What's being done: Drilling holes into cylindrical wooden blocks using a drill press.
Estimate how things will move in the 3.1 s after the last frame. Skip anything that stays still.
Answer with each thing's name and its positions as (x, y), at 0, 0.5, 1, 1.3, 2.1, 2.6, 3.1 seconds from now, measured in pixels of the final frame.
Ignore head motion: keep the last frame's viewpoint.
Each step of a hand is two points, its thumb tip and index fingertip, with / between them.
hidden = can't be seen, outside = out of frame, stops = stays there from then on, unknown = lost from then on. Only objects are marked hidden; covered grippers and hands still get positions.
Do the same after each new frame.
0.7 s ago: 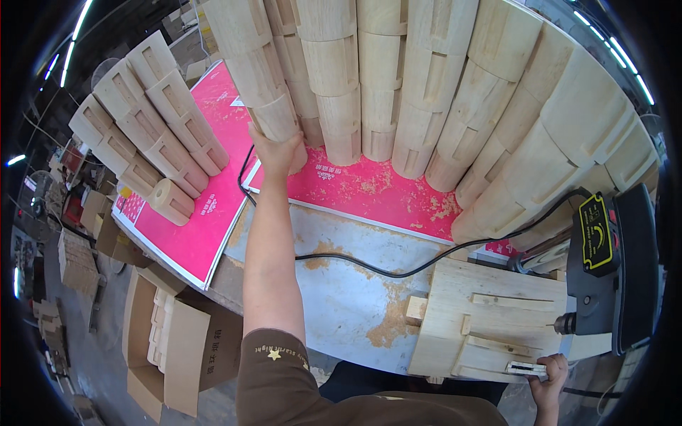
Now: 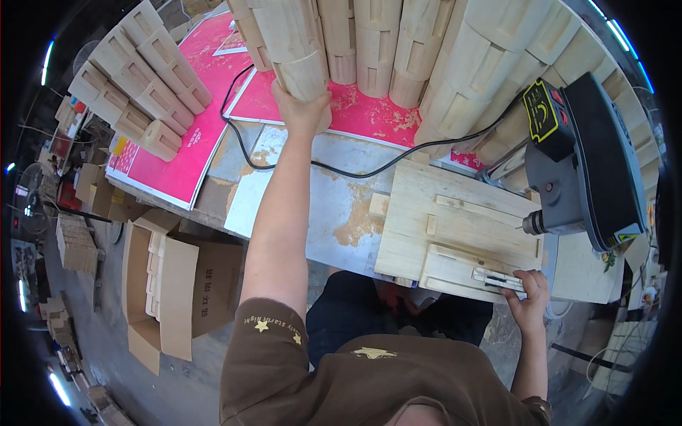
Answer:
stack of cylindrical wooden blocks: (293, 51) (313, 57) (310, 50) (328, 59) (350, 125) stops
slotted cylindrical wooden block: hidden hidden outside outside outside (437, 274) (471, 261)
wooden sliding jig with metal guide: (473, 274) (467, 281) (467, 280) (466, 280) (468, 279) (486, 267) (497, 266)
left hand: (327, 92)/(284, 75) (352, 117)/(303, 97) (358, 129)/(308, 109) (360, 132)/(312, 111) outside (435, 261)/(434, 232) (468, 222)/(454, 214)
right hand: (504, 293)/(517, 276) (502, 292)/(514, 275) (502, 288)/(513, 272) (501, 288)/(512, 271) (497, 284)/(510, 267) (507, 267)/(516, 250) (509, 265)/(518, 246)

